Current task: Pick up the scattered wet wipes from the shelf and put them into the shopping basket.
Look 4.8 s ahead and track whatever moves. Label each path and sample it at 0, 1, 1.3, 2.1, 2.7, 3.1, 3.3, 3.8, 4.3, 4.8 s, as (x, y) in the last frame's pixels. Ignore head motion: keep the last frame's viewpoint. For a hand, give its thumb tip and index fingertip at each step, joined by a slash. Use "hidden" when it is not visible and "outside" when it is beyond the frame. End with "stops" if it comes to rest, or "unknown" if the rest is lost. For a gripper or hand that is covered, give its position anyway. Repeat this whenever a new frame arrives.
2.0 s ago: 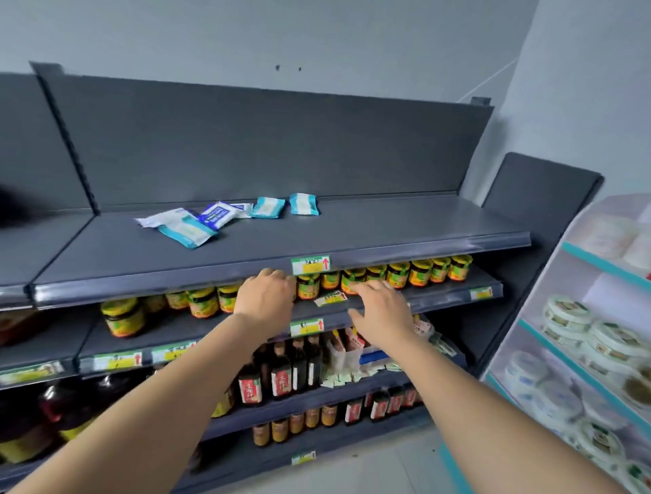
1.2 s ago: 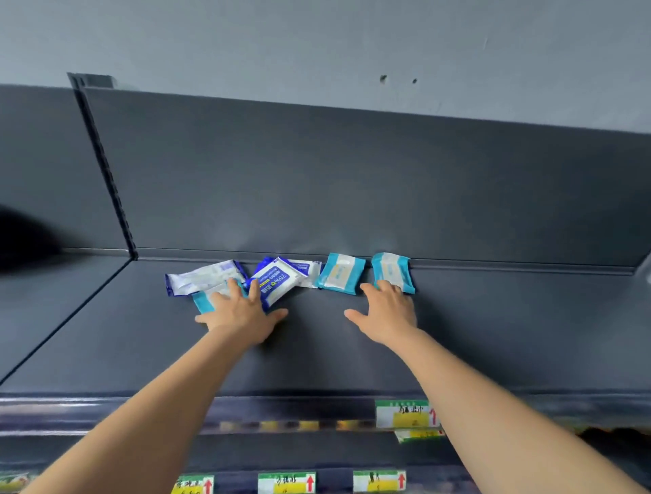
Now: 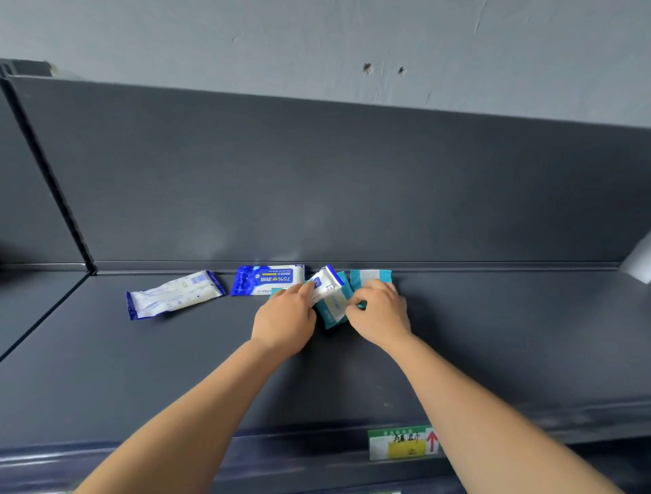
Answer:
dark blue alcohol wipes pack: (321, 284) (329, 280) (435, 316) hidden hidden outside outside outside hidden hidden
pair of light blue wipes packs: (356, 292) (359, 279) (479, 323) hidden hidden hidden hidden hidden hidden hidden
left hand: (304, 303)/(309, 280) (297, 309)/(315, 278) (404, 352)/(438, 324) unknown
right hand: (354, 304)/(348, 309) (367, 314)/(371, 307) (475, 370)/(488, 366) unknown

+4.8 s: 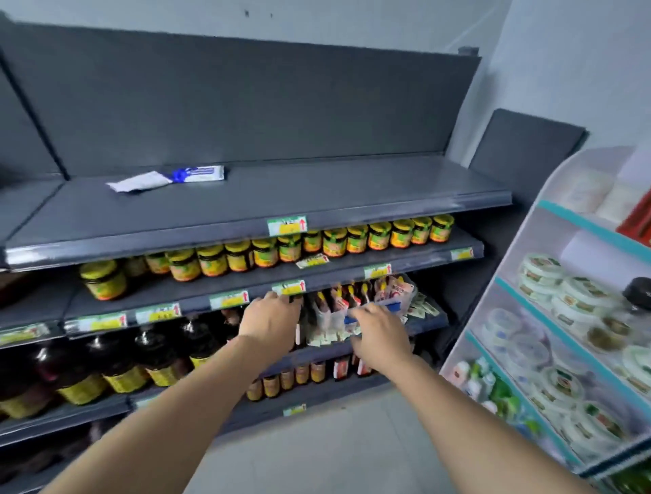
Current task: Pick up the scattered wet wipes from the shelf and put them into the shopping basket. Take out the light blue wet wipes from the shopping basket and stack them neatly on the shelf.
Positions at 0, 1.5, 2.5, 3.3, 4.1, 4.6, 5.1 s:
white and dark blue wipes pack: (140, 182) (152, 173) (305, 188) outside outside outside outside
dark blue alcohol wipes pack: (198, 174) (189, 175) (343, 196) outside outside outside outside
left hand: (287, 315)/(294, 306) (164, 177)/(150, 180) (325, 193)/(323, 214) outside outside outside outside
right hand: (351, 333)/(350, 314) (206, 176)/(208, 172) (345, 206)/(343, 220) outside outside outside outside

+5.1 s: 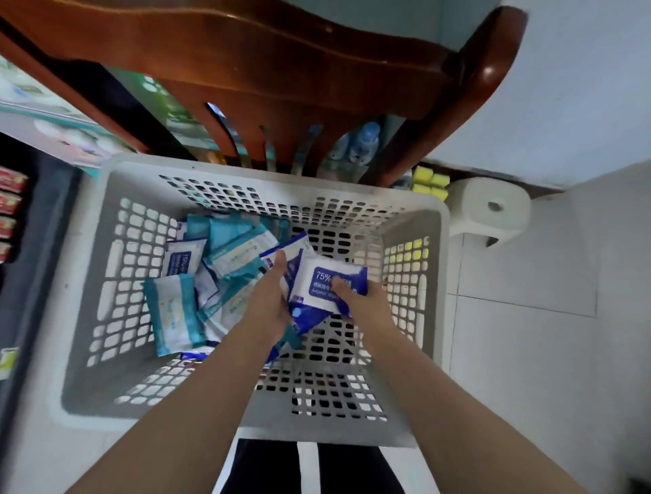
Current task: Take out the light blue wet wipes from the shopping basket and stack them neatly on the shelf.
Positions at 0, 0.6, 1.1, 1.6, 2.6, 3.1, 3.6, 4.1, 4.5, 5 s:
white and dark blue wipes pack: (289, 267) (325, 258) (319, 263) (319, 263) (319, 263) (319, 263) (319, 263) (319, 263) (319, 263) hidden
dark blue alcohol wipes pack: (328, 284) (347, 254) (338, 248) stops
pair of light blue wipes packs: (242, 253) (242, 253) (251, 249) (284, 265) (338, 299) (338, 299) (343, 310) stops
light blue wipes pack: (232, 306) (232, 306) (232, 306) (242, 309) (269, 306) (306, 299) (326, 320) (308, 305) stops
dark blue alcohol wipes pack: hidden hidden hidden hidden (253, 265) (253, 265) (253, 265) (253, 265) (251, 271) (310, 246)
white and dark blue wipes pack: hidden hidden hidden hidden hidden (242, 296) (242, 296) (242, 296) (247, 313) (334, 243)
left hand: (289, 256)/(305, 261) (321, 264)/(315, 252) (252, 264)/(213, 224) (269, 286)/(254, 253) (261, 285)/(261, 257) (310, 292)/(306, 284) (322, 319)/(320, 303) (281, 305)/(285, 281) (244, 289)/(231, 263) (310, 261)/(298, 237)
right hand: (332, 280)/(339, 279) (351, 256)/(378, 265) (262, 260)/(267, 272) (298, 263)/(303, 258) (272, 309)/(285, 300) (332, 319)/(329, 298) (354, 337)/(363, 302) (291, 312)/(301, 313) (271, 305)/(277, 305) (334, 252)/(336, 243)

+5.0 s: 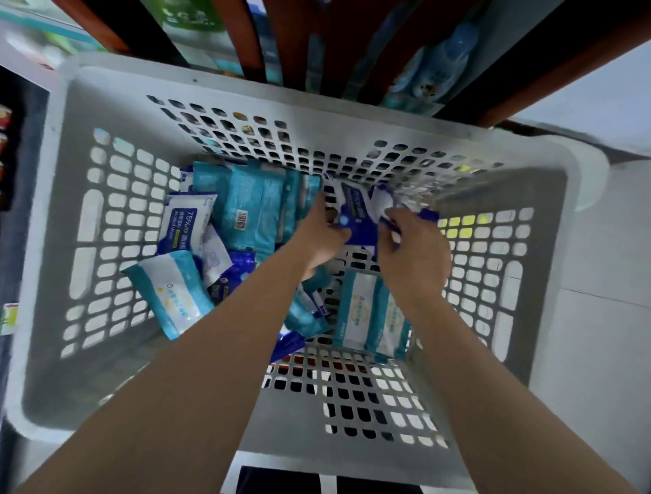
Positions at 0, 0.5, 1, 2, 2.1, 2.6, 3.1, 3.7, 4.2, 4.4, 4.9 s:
white and dark blue wipes pack: (386, 209) (398, 233) stops
light blue wipes pack: (251, 209) (251, 209) (255, 195) (363, 333) (365, 334) (344, 335) stops
light blue wipes pack: hidden hidden hidden (275, 214) (275, 214) (284, 208) (287, 208) (396, 345) (410, 343) stops
light blue wipes pack: hidden hidden hidden hidden hidden hidden (257, 187) (259, 209) stops
dark blue alcohol wipes pack: hidden hidden (231, 282) (231, 282) (231, 282) (231, 282) (231, 282) (231, 282) (232, 265) (255, 257) (322, 235)
white and dark blue wipes pack: hidden (273, 280) (273, 280) (273, 280) (273, 280) (273, 280) (273, 280) (273, 280) (273, 276) (273, 287) (404, 203)
left hand: (350, 231)/(334, 198) (277, 205)/(279, 185) (225, 193)/(192, 172) (337, 344)/(349, 337) (332, 340)/(344, 328) (274, 233)/(254, 202) (229, 197)/(230, 198) (341, 346)/(350, 321) (247, 313)/(252, 293) (257, 291)/(256, 282) (308, 224)/(297, 224)
right hand: (386, 222)/(387, 209) (312, 240)/(316, 224) (275, 220)/(280, 223) (390, 340)/(386, 340) (389, 319)/(388, 322) (296, 235)/(300, 226) (298, 207)/(304, 211) (409, 318)/(404, 310) (264, 277)/(274, 263) (280, 272)/(280, 272) (421, 215)/(418, 196)

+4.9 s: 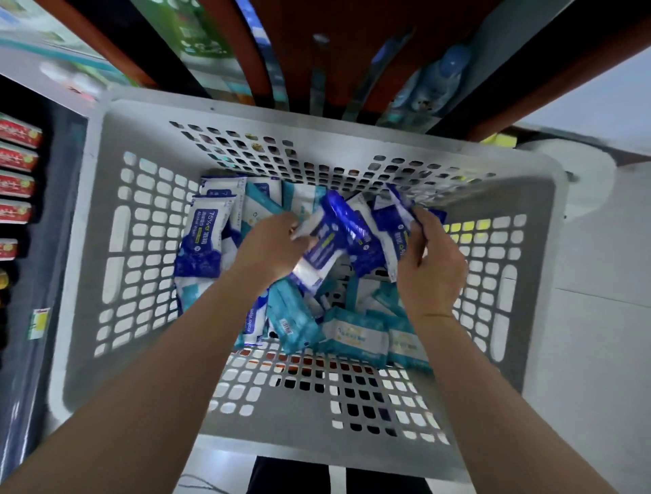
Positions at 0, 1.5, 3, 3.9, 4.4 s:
light blue wipes pack: (193, 293) (247, 312) (401, 288) stops
light blue wipes pack: (260, 207) (260, 207) (260, 207) (260, 207) (273, 227)
dark blue alcohol wipes pack: (328, 242) (346, 222) (346, 222) hidden hidden
white and dark blue wipes pack: (404, 212) (416, 221) stops
dark blue alcohol wipes pack: (252, 318) hidden (256, 315) (357, 216) (354, 214)
white and dark blue wipes pack: hidden hidden (284, 300) (290, 285) (290, 285)
left hand: (314, 232)/(304, 232) (255, 290)/(257, 283) (248, 283)/(256, 279) (331, 239)/(337, 216) (263, 226)/(264, 205)
right hand: (419, 223)/(417, 205) (287, 334)/(304, 329) (293, 297)/(297, 299) (385, 234)/(388, 212) (301, 223)/(311, 211)

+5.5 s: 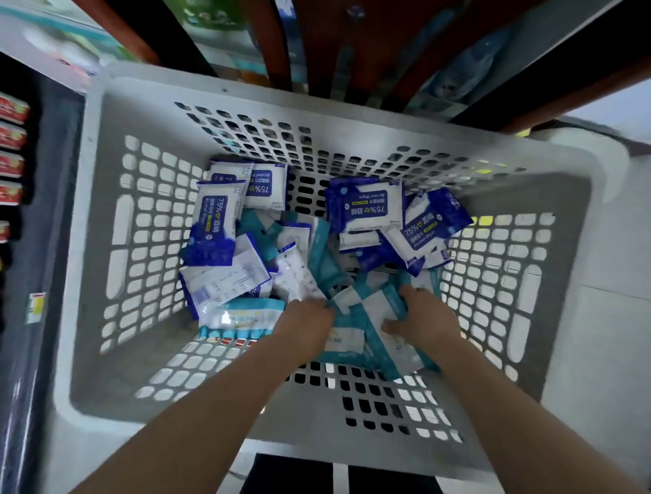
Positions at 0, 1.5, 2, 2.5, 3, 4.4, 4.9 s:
white and dark blue wipes pack: (296, 273) (350, 207) (364, 201) (338, 204) stops
light blue wipes pack: (308, 236) (308, 236) (308, 236) (316, 252) (313, 262) (392, 323) (366, 337)
light blue wipes pack: (260, 229) (260, 229) (260, 229) (260, 229) (260, 229) (260, 229) (321, 244)
left hand: (316, 330)/(325, 314) (336, 218)/(333, 197) (339, 244)/(351, 224) (297, 255)/(301, 207) (295, 255)/(302, 238) (305, 283)/(301, 261) (309, 229)/(309, 210)
right hand: (382, 325)/(399, 292) (408, 255)/(395, 232) (394, 261)/(390, 230) (323, 268)/(333, 263) (318, 267)/(318, 262) (326, 337)/(339, 333) (332, 287)/(349, 285)

